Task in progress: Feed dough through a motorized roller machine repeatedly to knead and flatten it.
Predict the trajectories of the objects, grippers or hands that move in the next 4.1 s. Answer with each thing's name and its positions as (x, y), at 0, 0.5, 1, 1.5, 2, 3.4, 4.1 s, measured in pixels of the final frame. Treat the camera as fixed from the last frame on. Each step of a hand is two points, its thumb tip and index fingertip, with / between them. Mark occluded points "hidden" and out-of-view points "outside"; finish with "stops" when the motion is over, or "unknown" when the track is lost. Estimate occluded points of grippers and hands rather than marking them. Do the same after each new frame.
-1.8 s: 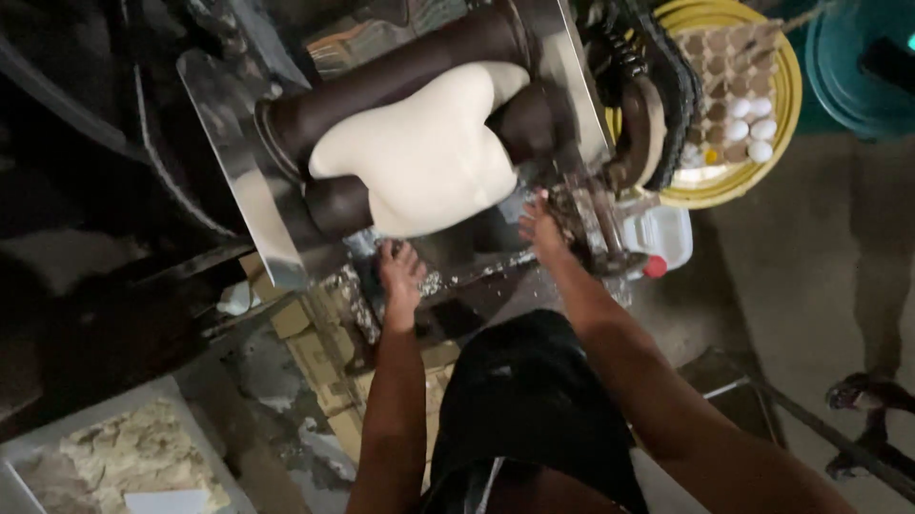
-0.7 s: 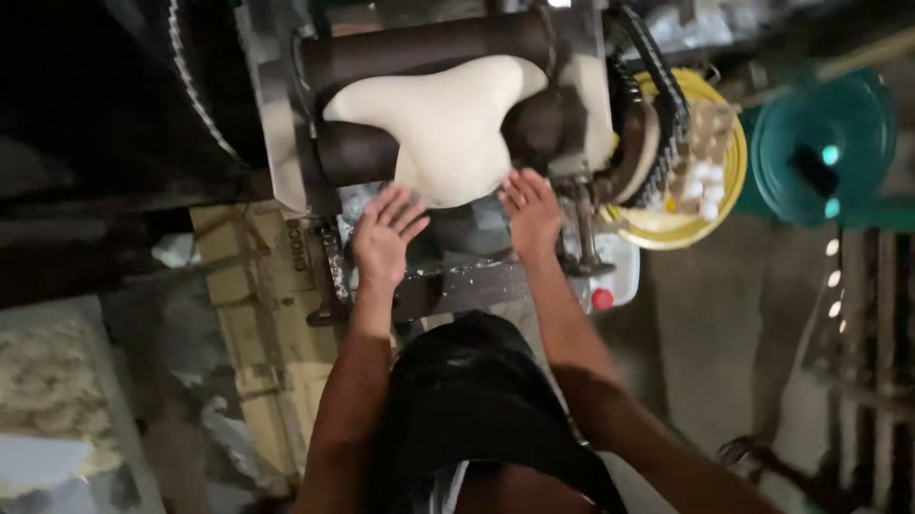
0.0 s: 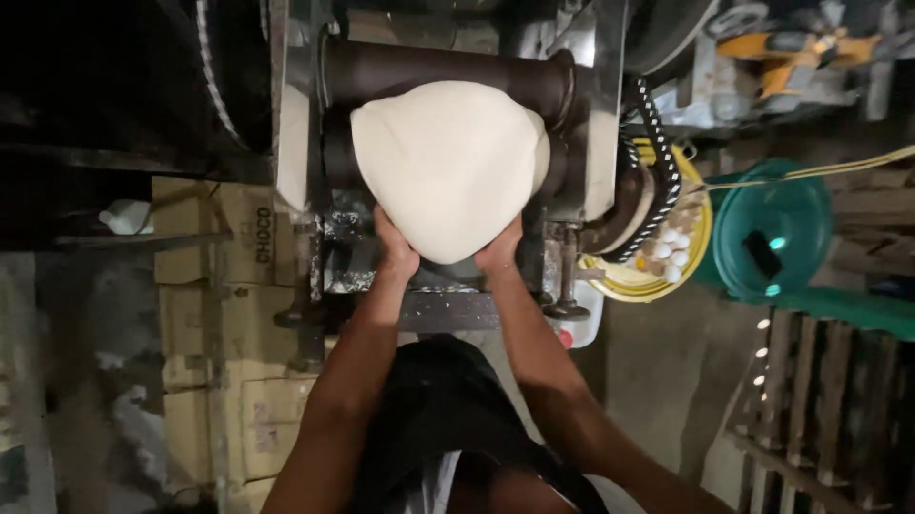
smooth white dough: (450, 166) (450, 147) (448, 166) (442, 158) (443, 162) (441, 149) (446, 151)
left hand: (378, 197)/(399, 181) (378, 218)/(391, 205) (368, 204)/(389, 187) (371, 199)/(388, 180) (366, 209)/(372, 201) (374, 200)/(384, 189) (371, 242)/(381, 225)
right hand: (520, 199)/(496, 176) (536, 218)/(519, 207) (518, 206)/(494, 189) (523, 217)/(502, 199) (506, 207)/(489, 196) (501, 191)/(478, 188) (524, 248)/(507, 235)

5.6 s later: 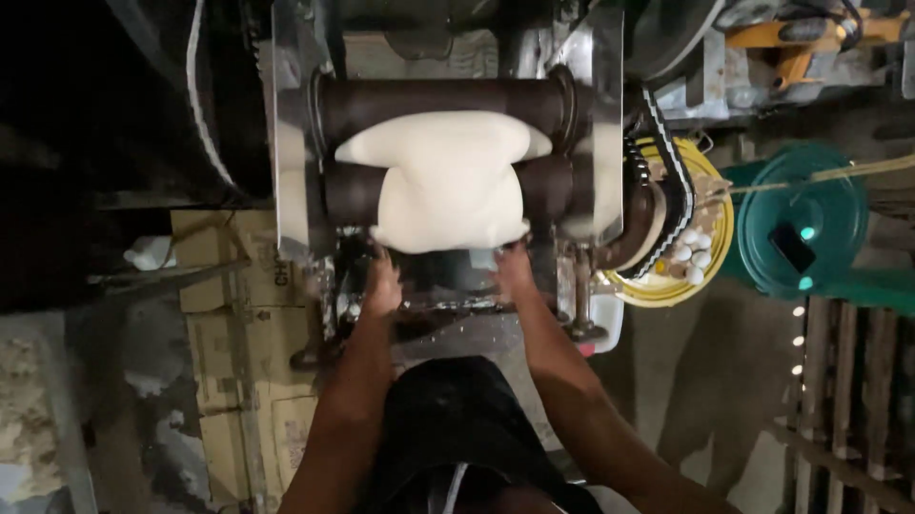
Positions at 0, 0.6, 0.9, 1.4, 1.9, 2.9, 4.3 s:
left hand: (379, 243)/(383, 239) (376, 218)/(391, 200) (374, 245)/(383, 222) (366, 229)/(379, 219) (367, 207)/(389, 184) (371, 220)/(393, 198) (377, 212)/(398, 190)
right hand: (521, 234)/(496, 240) (505, 214)/(484, 194) (524, 251)/(507, 226) (518, 209)/(497, 198) (514, 205)/(493, 186) (505, 208)/(479, 192) (515, 211)/(493, 191)

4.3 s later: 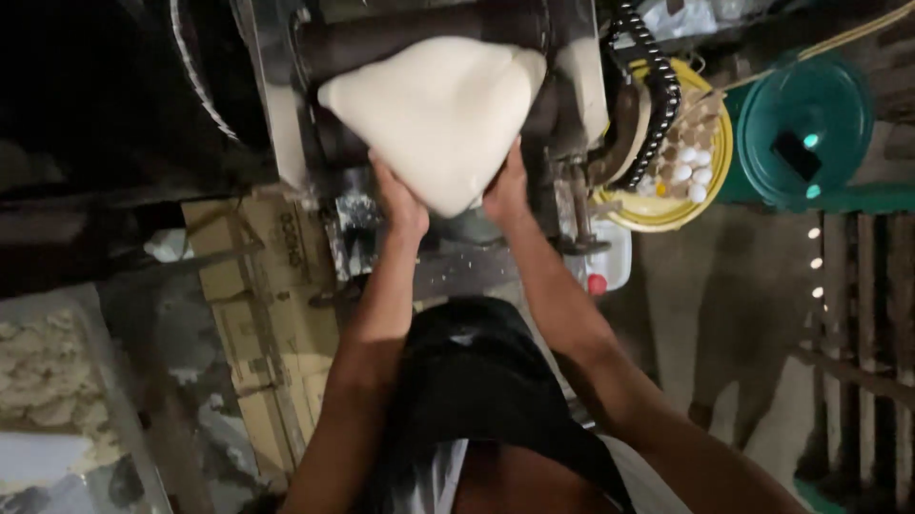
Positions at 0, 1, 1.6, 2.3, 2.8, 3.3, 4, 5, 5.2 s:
smooth white dough: (439, 120) (437, 134) (437, 119) (442, 121) (437, 123) (443, 121) (449, 179) (430, 139) (435, 155)
left hand: (377, 156)/(395, 135) (374, 168)/(389, 151) (412, 210)/(399, 209) (414, 168)/(403, 148) (419, 224)/(405, 208) (426, 201)/(422, 166) (481, 404)/(490, 390) (414, 283)/(411, 267) (419, 233)/(414, 219)
right hand: (512, 138)/(489, 125) (509, 148)/(483, 140) (500, 189)/(513, 182) (491, 157)/(482, 139) (491, 210)/(512, 192) (484, 184)/(469, 156) (512, 204)/(503, 204) (489, 197)/(484, 205) (479, 182)/(483, 176)

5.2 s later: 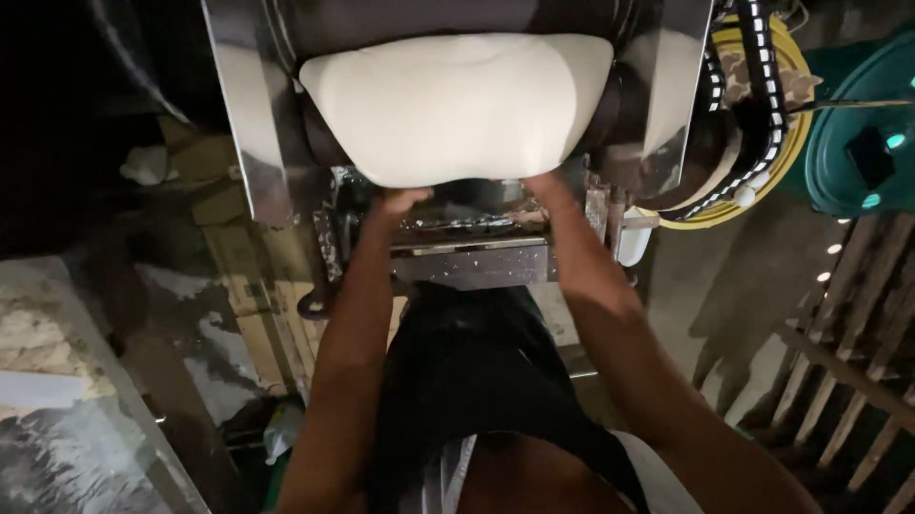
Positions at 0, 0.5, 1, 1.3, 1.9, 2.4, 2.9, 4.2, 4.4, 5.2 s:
smooth white dough: (457, 109) (445, 125) (447, 103) (445, 102) (452, 112) (457, 107) (462, 96) (485, 113) (475, 86) (455, 56)
left hand: (429, 195)/(425, 177) (398, 179)/(385, 145) (366, 163)/(379, 154) (369, 169)/(384, 148) (360, 214)/(370, 188) (393, 174)/(403, 159) (458, 206)/(448, 157) (467, 196)/(469, 167) (456, 236)/(457, 218) (335, 275)/(298, 273)
right hand: (506, 149)/(510, 137) (504, 167)/(508, 128) (520, 146)/(507, 140) (534, 152)/(507, 145) (563, 198)/(544, 179) (495, 163)/(500, 148) (468, 199)/(482, 154) (477, 209)/(473, 185) (486, 233)/(481, 211) (605, 260)/(597, 251)

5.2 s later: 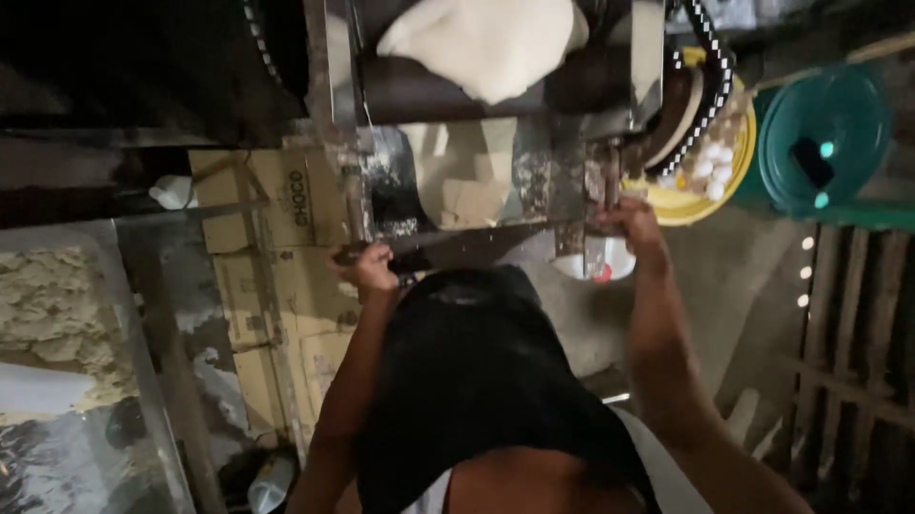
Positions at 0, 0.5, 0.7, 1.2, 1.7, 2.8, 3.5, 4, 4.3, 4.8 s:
smooth white dough: (486, 43) (486, 43) (486, 43) (486, 43) (486, 43) (492, 130) (487, 130) (479, 103) (470, 99) (468, 125)
dark metal adjusting handwheel: (353, 256) (370, 246) (368, 243) (369, 230) (356, 209) stops
dark metal adjusting handwheel: (616, 217) (618, 217) (617, 211) (619, 197) (609, 182) stops
left hand: (375, 243)/(340, 245) (355, 238)/(363, 228) (362, 243)/(358, 234) (344, 232)/(364, 222) (442, 160)/(430, 145) (474, 150)/(455, 146) (416, 117)/(414, 112) (406, 98)/(401, 95) (413, 125)/(407, 121) (426, 154)/(438, 147)
right hand: (613, 213)/(604, 210) (599, 217)/(618, 206) (601, 213)/(599, 203) (605, 201)/(620, 188) (529, 174)/(535, 157) (500, 137)/(527, 98) (521, 194)/(516, 184) (513, 119)/(512, 114) (525, 123)/(521, 130) (504, 136)/(509, 123)

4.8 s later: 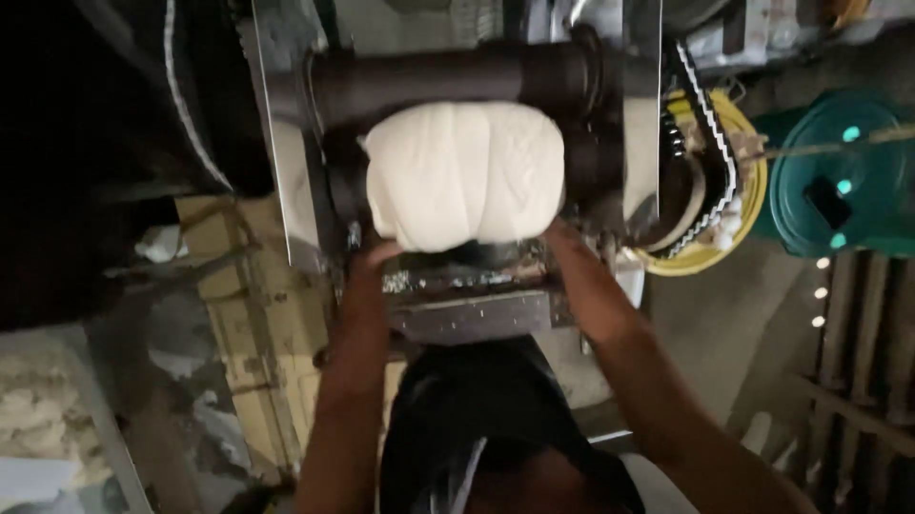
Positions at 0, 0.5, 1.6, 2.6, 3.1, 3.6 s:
smooth white dough: (465, 174) (463, 132) (463, 146) (474, 142) (465, 143) (462, 146)
left hand: (419, 210)/(433, 198) (452, 225)/(432, 181) (384, 191)/(403, 159) (390, 181)/(409, 159) (399, 227)/(413, 211) (391, 205)/(399, 189)
right hand: (502, 194)/(508, 175) (519, 196)/(503, 170) (551, 178)/(530, 148) (568, 163)/(531, 138) (564, 214)/(541, 193) (528, 185)/(510, 174)

